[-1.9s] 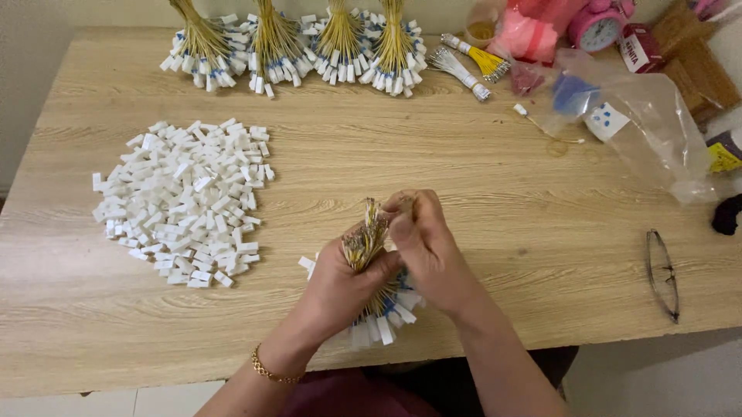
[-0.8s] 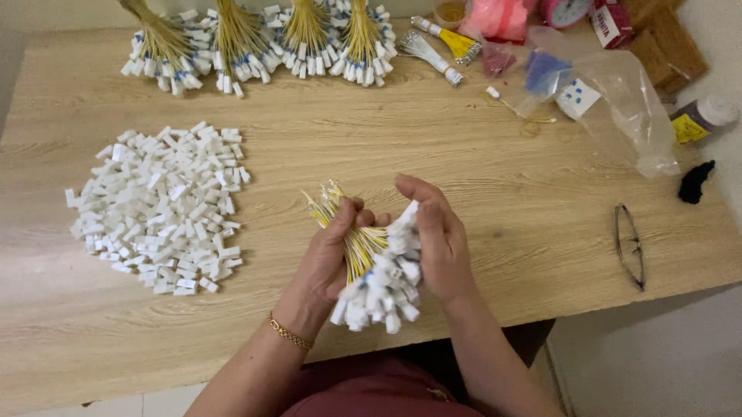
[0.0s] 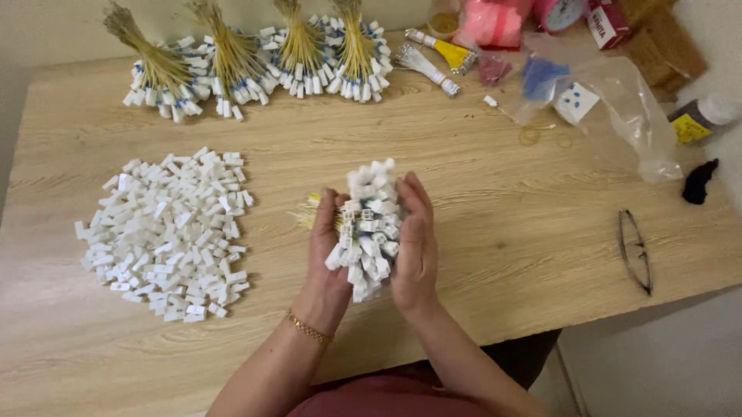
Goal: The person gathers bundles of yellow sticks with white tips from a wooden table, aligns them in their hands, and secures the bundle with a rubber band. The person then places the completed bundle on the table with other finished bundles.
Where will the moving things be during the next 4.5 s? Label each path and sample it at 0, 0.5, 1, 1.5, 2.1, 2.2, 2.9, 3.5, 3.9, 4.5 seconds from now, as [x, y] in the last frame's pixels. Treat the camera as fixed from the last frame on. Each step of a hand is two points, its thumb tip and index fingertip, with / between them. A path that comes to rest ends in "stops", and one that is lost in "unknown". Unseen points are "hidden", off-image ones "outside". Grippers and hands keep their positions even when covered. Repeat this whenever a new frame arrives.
bundle of yellow sticks with white tips: [359, 229] [341, 229] [323, 237] [348, 214] [371, 246] [376, 268] [398, 330] [375, 290] [368, 255] [372, 261]
thin tan rubber band: [529, 136] [529, 136] [529, 136] [529, 136] [529, 136] [529, 136] [529, 136] hidden hidden [535, 162]
single yellow stick with white tip: [517, 122] [517, 122] [517, 122] [517, 122] [517, 122] [517, 122] [517, 122] [517, 122] [517, 122] [516, 143]
left hand: [333, 189]/[344, 193] [324, 177]/[334, 179] [326, 176]/[336, 176] [317, 169]/[343, 178] [373, 204]/[379, 227] [391, 234]/[393, 248] [423, 298]/[430, 305] [370, 256]/[378, 257] [376, 218]/[371, 230] [381, 224]/[383, 223]
right hand: [415, 215]/[401, 180] [420, 206]/[397, 164] [411, 219]/[398, 164] [439, 221]/[429, 167] [498, 198]/[491, 145] [497, 198]/[474, 123] [404, 244]/[349, 229] [518, 144]/[516, 143] [529, 136]/[533, 144] [545, 141]/[545, 140]

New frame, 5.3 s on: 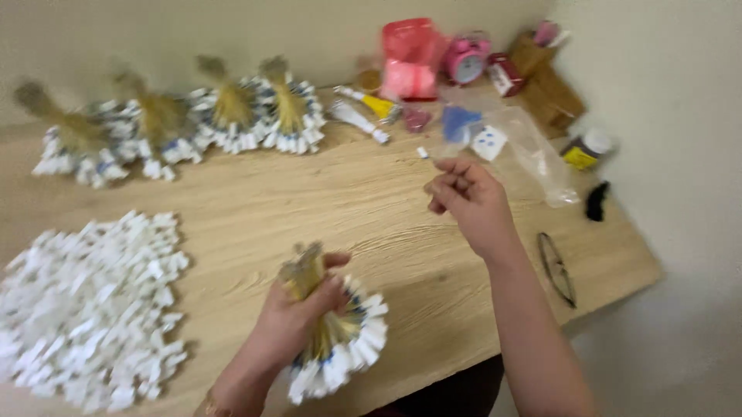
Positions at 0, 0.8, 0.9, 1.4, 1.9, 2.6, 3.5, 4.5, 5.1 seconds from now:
bundle of yellow sticks with white tips: [325, 319] [297, 301] [291, 298] [280, 296] [293, 290] [292, 295] [287, 286] [332, 270] [330, 272]
thin tan rubber band: hidden [331, 286] [337, 310] [309, 277] [252, 311] [347, 309] hidden [321, 265] hidden
left hand: [338, 281]/[346, 261] [317, 269]/[320, 273] [315, 279]/[313, 271] [326, 298]/[340, 263] [318, 253]/[316, 260] [314, 262]/[308, 250] [332, 285]/[324, 282] [329, 305]/[333, 254] [353, 276]/[344, 246]
right hand: [432, 187]/[438, 167] [362, 292]/[353, 284] [361, 316]/[357, 319] [347, 249]/[316, 232] [332, 343]/[291, 333] [393, 241]/[336, 233] [315, 269]/[319, 250] [354, 234]/[357, 231] [331, 260]/[328, 256]

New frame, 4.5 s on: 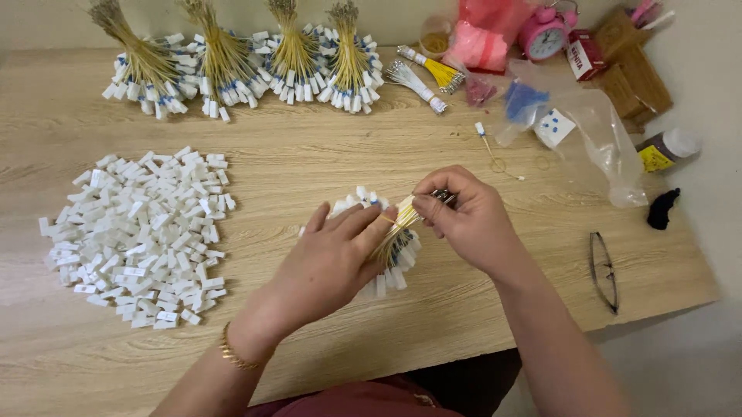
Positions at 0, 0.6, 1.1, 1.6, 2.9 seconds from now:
bundle of yellow sticks with white tips: [388, 232] [388, 232] [371, 229] [198, 121] [40, 49]
left hand: [380, 266]/[391, 215] [403, 242]/[398, 210] [400, 231]/[392, 210] [165, 78]/[206, 97] outside
right hand: [416, 198]/[420, 195] [398, 218]/[395, 214] [380, 218]/[373, 210] [374, 227]/[386, 189] [387, 239]/[390, 222]

